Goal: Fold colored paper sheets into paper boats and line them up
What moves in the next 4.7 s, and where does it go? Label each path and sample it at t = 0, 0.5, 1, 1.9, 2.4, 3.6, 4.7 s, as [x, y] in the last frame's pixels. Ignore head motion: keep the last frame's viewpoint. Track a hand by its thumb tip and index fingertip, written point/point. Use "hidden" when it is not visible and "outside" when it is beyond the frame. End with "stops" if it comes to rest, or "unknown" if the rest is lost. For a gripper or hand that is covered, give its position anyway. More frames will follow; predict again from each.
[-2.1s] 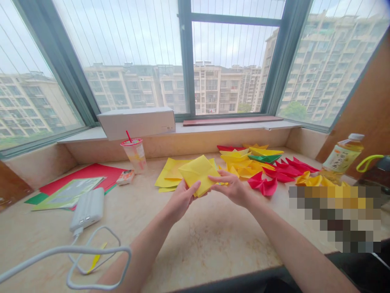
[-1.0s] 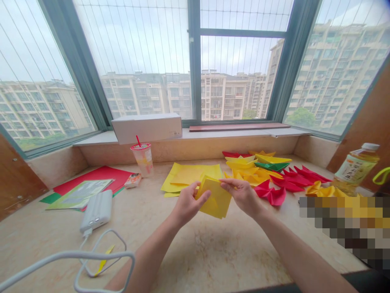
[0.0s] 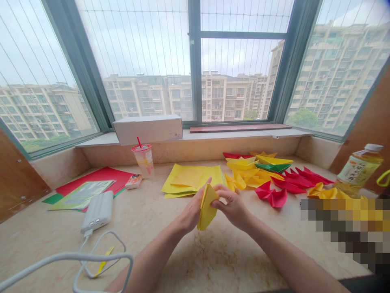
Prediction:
yellow paper boat: [207, 207] [209, 199] [206, 201] [209, 186] [210, 191] [213, 190] [206, 201]
right hand: [210, 203]/[209, 200] [211, 198]/[220, 198] [212, 197]/[213, 203] [218, 192]/[210, 192] [215, 198]/[206, 190] [219, 189]/[223, 182] [211, 196]/[206, 188]

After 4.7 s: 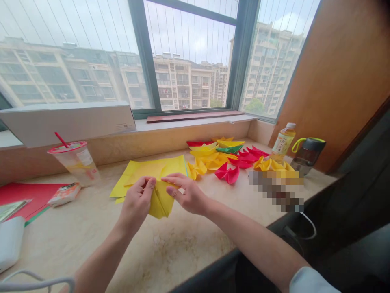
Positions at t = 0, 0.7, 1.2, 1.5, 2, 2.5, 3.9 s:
yellow paper boat: [160, 199] [171, 196] [170, 196] [172, 195] [183, 185] [183, 195] [167, 199]
left hand: [160, 180]/[158, 186] [183, 199]/[176, 194] [176, 196]/[162, 188] [171, 190]/[161, 187] [176, 196]/[166, 202] [187, 217]/[188, 202] [175, 195]/[177, 201]
right hand: [164, 194]/[160, 185] [166, 191]/[173, 193] [170, 182]/[179, 192] [178, 173]/[180, 184] [209, 158]/[200, 164] [197, 172]/[192, 178] [176, 178]/[178, 190]

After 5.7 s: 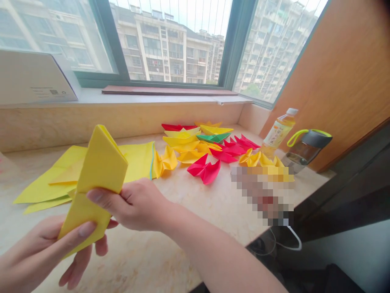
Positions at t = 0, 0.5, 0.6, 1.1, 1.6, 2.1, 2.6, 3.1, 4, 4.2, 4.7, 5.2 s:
yellow paper boat: [94, 189] [94, 194] [94, 196] [99, 198] [93, 193] [105, 190] [98, 204] [102, 204] [114, 231] [117, 232] [95, 204] [95, 202]

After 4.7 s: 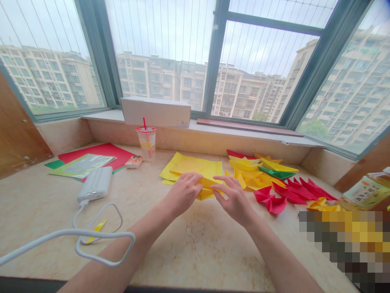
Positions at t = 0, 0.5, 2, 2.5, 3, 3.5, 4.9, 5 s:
yellow paper boat: [207, 188] [205, 187] [207, 156] [210, 152] stops
stack of yellow paper sheets: [195, 168] [195, 168] [195, 168] [195, 168] [195, 168] [197, 169] [186, 170] [185, 171]
left hand: [200, 190]/[201, 191] [199, 188]/[199, 189] [196, 188]/[196, 189] [194, 185]/[194, 188] [191, 183]/[193, 176] [189, 180]/[188, 173] [180, 182]/[178, 182] [185, 181]/[183, 181]
right hand: [216, 192]/[211, 189] [216, 194]/[209, 190] [214, 157]/[215, 155] [212, 184]/[210, 181] [219, 187]/[216, 186] [224, 187]/[222, 190] [225, 179]/[227, 174] [227, 181]/[233, 181]

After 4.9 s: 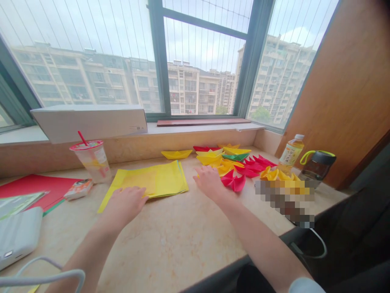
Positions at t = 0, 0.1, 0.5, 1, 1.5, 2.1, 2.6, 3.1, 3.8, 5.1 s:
golden yellow double paper boat: [199, 173] [201, 173] [198, 175] [192, 178] [178, 191] [183, 192] [183, 193] [184, 194] [187, 197] [189, 196]
golden yellow double paper boat: [224, 168] [224, 168] [224, 168] [224, 168] [224, 168] [212, 168] [207, 175] stops
left hand: [145, 196]/[144, 198] [151, 194]/[150, 194] [162, 194]/[164, 193] [168, 195]/[171, 191] [176, 199]/[179, 184] [173, 201]/[179, 193] [173, 201]/[179, 196] [176, 200]/[179, 202] [178, 201]/[182, 203] [180, 202]/[183, 204]
right hand: [193, 177]/[195, 172] [196, 179]/[201, 177] [190, 182]/[198, 181] [198, 182]/[196, 184] [191, 194]/[187, 196] [210, 174]/[211, 168] [209, 172]/[207, 170] [232, 165]/[229, 164] [228, 166]/[223, 166] [232, 180]/[230, 178]

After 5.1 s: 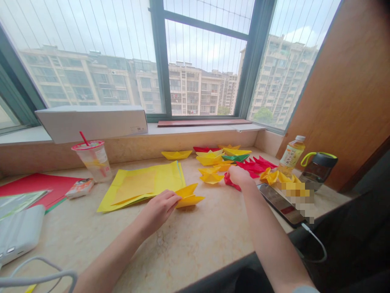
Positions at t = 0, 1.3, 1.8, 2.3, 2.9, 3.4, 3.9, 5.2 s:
golden yellow double paper boat: [187, 197] [188, 196] [187, 198] [182, 201] [206, 192] [211, 195] stops
creased golden yellow paper square: [135, 186] [135, 186] [135, 186] [135, 186] [136, 181] [137, 184] [157, 182] [174, 194]
left hand: [178, 203]/[182, 204] [178, 203]/[183, 203] [178, 204]/[182, 204] [180, 207]/[185, 203] [150, 190]/[150, 189] [152, 194]/[148, 197] [166, 193]/[166, 198] [167, 191]/[172, 183]
right hand: [231, 182]/[230, 179] [229, 175]/[228, 173] [210, 179]/[207, 176] [187, 205]/[182, 201] [214, 189]/[211, 191] [192, 188]/[184, 190] [175, 191]/[174, 201] [182, 181]/[182, 175]

